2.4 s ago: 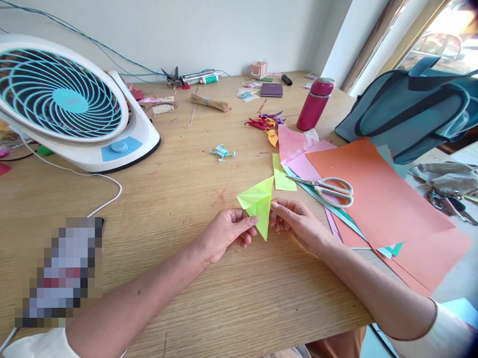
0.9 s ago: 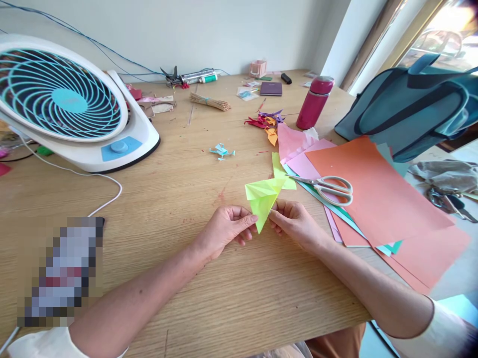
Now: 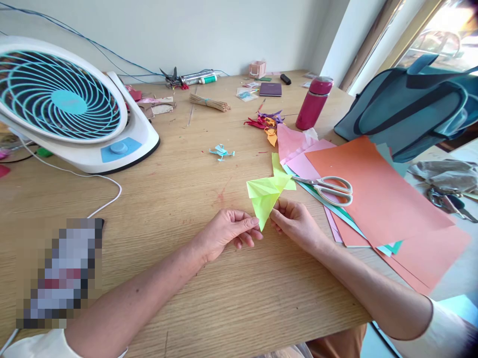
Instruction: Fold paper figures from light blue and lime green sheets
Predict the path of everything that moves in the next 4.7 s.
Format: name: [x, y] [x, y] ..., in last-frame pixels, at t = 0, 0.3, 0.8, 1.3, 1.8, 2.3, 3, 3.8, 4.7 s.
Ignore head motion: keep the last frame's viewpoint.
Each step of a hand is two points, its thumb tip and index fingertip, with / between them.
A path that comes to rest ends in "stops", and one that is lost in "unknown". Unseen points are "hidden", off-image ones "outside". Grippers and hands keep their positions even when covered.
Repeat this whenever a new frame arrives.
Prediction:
left hand: [265, 221]/[257, 233] [265, 222]/[257, 230] [264, 219]/[259, 224] [261, 213]/[253, 221] [263, 214]/[259, 220] [259, 210]/[250, 215] [261, 209]/[248, 214] stops
right hand: [265, 210]/[273, 220] [264, 212]/[271, 222] [261, 217]/[270, 226] [259, 225]/[262, 227] [260, 222]/[267, 230] [257, 229]/[265, 234] [259, 229]/[265, 234] [254, 230]/[265, 241] [252, 229]/[267, 240]

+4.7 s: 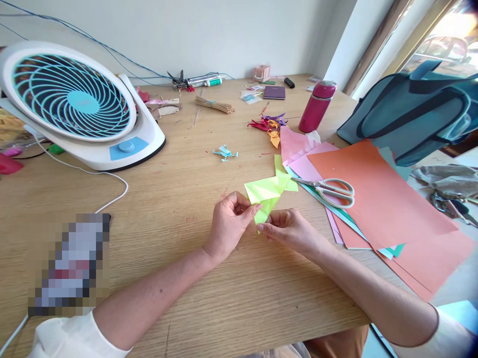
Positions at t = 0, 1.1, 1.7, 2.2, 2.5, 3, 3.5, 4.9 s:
folded lime green paper triangle: [267, 196] [265, 201] [267, 198] [267, 203] [270, 206] [264, 203] [262, 201] [284, 216]
left hand: [264, 208]/[249, 210] [253, 198]/[251, 196] [248, 192]/[246, 194] [252, 194]/[239, 196] [254, 195]/[252, 193] [250, 192]/[245, 195] [248, 191]/[240, 193] [267, 212]/[264, 218]
right hand: [254, 228]/[268, 239] [258, 230]/[272, 238] [258, 229]/[270, 236] [256, 234]/[269, 240] [256, 234]/[267, 239] [258, 232]/[267, 238] [258, 232]/[266, 237] [270, 217]/[272, 212]

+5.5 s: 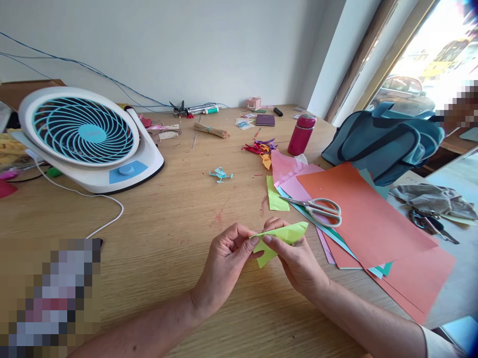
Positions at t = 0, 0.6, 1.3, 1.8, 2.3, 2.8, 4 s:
folded lime green paper triangle: [279, 239] [283, 238] [275, 244] [283, 235] [258, 219] [250, 228] [246, 239]
left hand: [263, 237]/[258, 246] [260, 239]/[259, 250] [257, 237]/[254, 248] [255, 234]/[251, 243] [247, 225]/[242, 233] [257, 234]/[254, 233] [247, 223]/[243, 223]
right hand: [265, 237]/[268, 240] [265, 238]/[273, 243] [259, 241]/[267, 245] [269, 226]/[278, 233] [260, 234]/[264, 238] [258, 235]/[266, 249] [255, 242]/[268, 254]

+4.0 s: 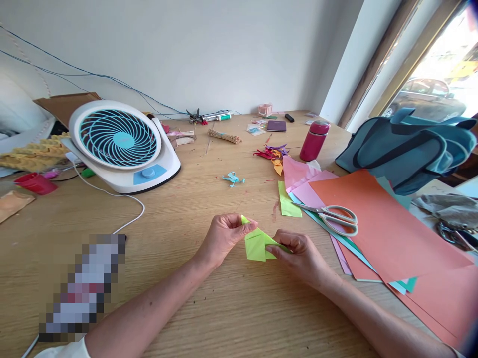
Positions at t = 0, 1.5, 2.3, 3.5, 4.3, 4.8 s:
folded lime green paper triangle: [259, 243] [258, 236] [271, 237] [267, 250] [267, 262] [266, 266]
left hand: [261, 226]/[257, 226] [270, 245]/[266, 241] [272, 249]/[265, 250] [272, 246]/[257, 246] [267, 246]/[260, 239] [264, 241]/[258, 232]
right hand: [268, 246]/[281, 259] [268, 243]/[270, 251] [274, 238]/[285, 246] [266, 246]/[281, 254] [264, 258]/[284, 261] [264, 262]/[280, 265]

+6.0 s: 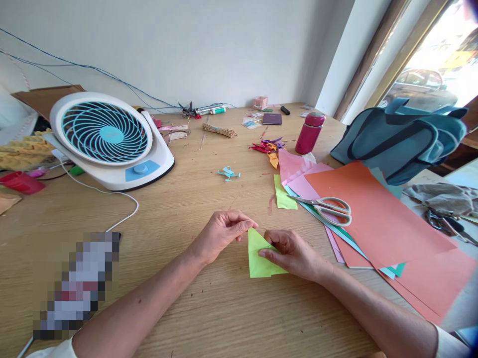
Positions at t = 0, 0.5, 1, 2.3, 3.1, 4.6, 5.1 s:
folded lime green paper triangle: [261, 256] [271, 238] [256, 251] [261, 249] stops
left hand: [256, 224]/[256, 231] [266, 239]/[260, 242] [252, 234]/[255, 235] [249, 253]/[259, 251] [256, 266]/[263, 248] [259, 277]/[270, 247] [260, 284]/[269, 244]
right hand: [258, 254]/[275, 257] [265, 233]/[272, 238] [279, 220]/[274, 221] [291, 250]/[277, 251] [282, 248]/[263, 245] [294, 262]/[275, 256] [307, 272]/[284, 268]

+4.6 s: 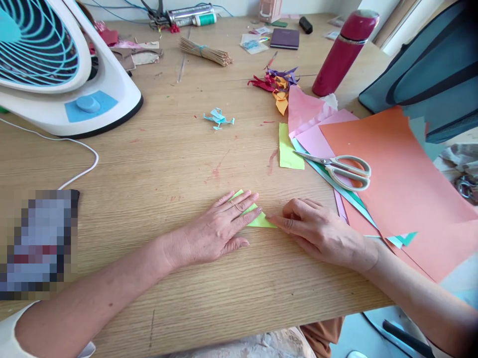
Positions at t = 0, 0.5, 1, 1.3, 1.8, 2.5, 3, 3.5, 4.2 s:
folded lime green paper triangle: [253, 214] [253, 214] [253, 213] [249, 219] [245, 211] [241, 216] [243, 216] [254, 195] [253, 213]
left hand: [250, 243]/[265, 212] [251, 249]/[264, 209] [252, 253]/[267, 214] [235, 224]/[256, 200] [232, 227]/[253, 215] [236, 235]/[249, 204] [233, 220]/[228, 212] [233, 192]/[232, 192] [226, 191]/[229, 206]
right hand: [292, 229]/[270, 222] [306, 241]/[280, 236] [294, 218]/[273, 207] [273, 222]/[252, 215] [261, 239]/[243, 233] [255, 233]/[245, 223] [249, 222]/[256, 213] [259, 188]/[260, 196] [252, 193]/[257, 205]

